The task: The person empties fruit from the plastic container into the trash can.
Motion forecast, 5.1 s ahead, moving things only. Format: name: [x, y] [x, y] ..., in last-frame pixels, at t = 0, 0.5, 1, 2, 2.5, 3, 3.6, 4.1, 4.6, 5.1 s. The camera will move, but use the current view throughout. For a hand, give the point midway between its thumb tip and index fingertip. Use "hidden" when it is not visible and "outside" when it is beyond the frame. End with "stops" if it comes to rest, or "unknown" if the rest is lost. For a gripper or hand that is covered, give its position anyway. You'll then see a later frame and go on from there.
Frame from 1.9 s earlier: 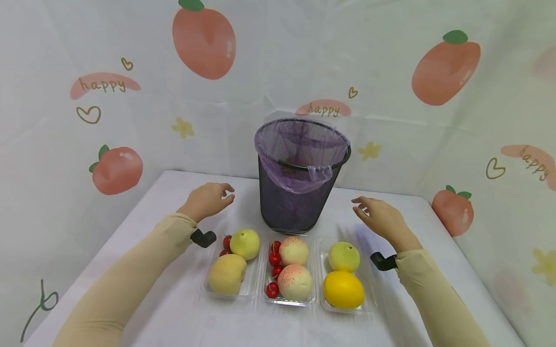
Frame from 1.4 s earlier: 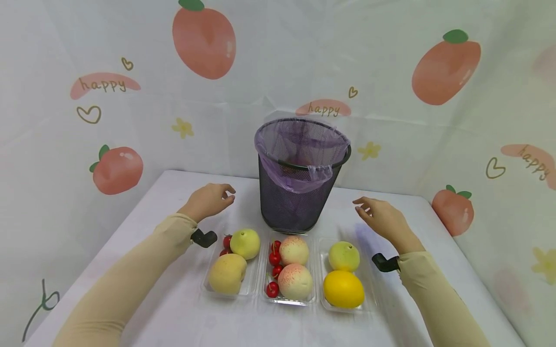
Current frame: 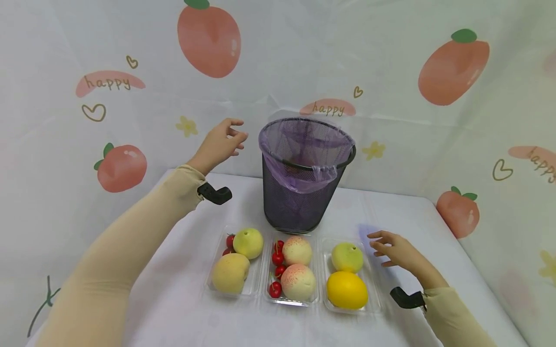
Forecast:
left hand: [243, 127] [247, 117] [256, 119] [265, 132] stops
right hand: [367, 244] [367, 253] [368, 257] [364, 262] [363, 265] [363, 266] [361, 264] [364, 261] [365, 259] [363, 256]

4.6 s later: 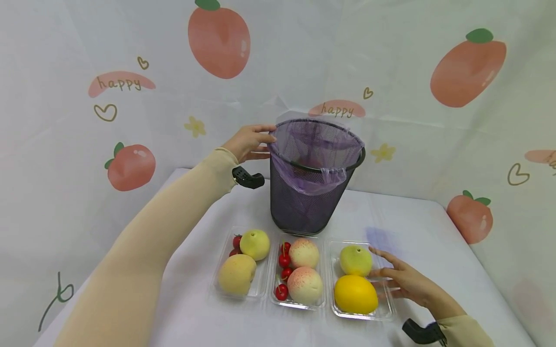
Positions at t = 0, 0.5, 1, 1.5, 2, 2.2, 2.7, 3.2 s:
clear plastic container: [361, 280] [361, 280] [361, 280] [361, 280] [363, 279] [364, 279] [369, 276] [375, 266]
pale green pear: [356, 260] [355, 260] [355, 260] [356, 260] [359, 259] [360, 259] [365, 257] [371, 246]
yellow lemon: [356, 295] [356, 295] [356, 295] [356, 295] [358, 293] [359, 293] [363, 289] [369, 278]
right hand: [373, 263] [371, 260] [375, 261] [375, 261] [380, 263] [382, 264] [389, 263] [394, 254]

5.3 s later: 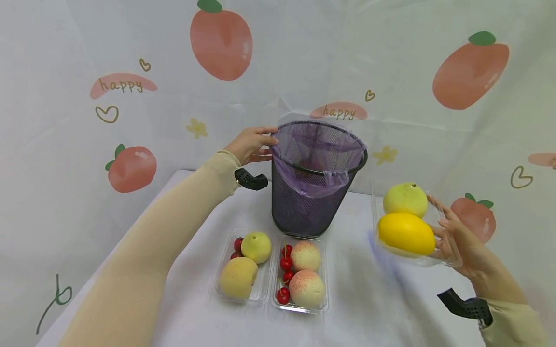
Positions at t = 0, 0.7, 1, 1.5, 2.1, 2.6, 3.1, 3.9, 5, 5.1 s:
clear plastic container: [412, 227] [407, 208] [409, 199] [406, 185] [405, 166] [398, 152] [389, 137] [375, 130] [352, 126] [351, 126]
pale green pear: [406, 201] [400, 184] [402, 173] [399, 160] [399, 142] [394, 128] [387, 112] [374, 108] [350, 106] [349, 106]
yellow lemon: [406, 234] [400, 218] [402, 208] [398, 193] [396, 175] [388, 159] [380, 143] [364, 138] [344, 133] [343, 134]
right hand: [433, 208] [429, 189] [431, 180] [428, 165] [427, 147] [421, 131] [413, 114] [399, 108] [379, 97] [378, 97]

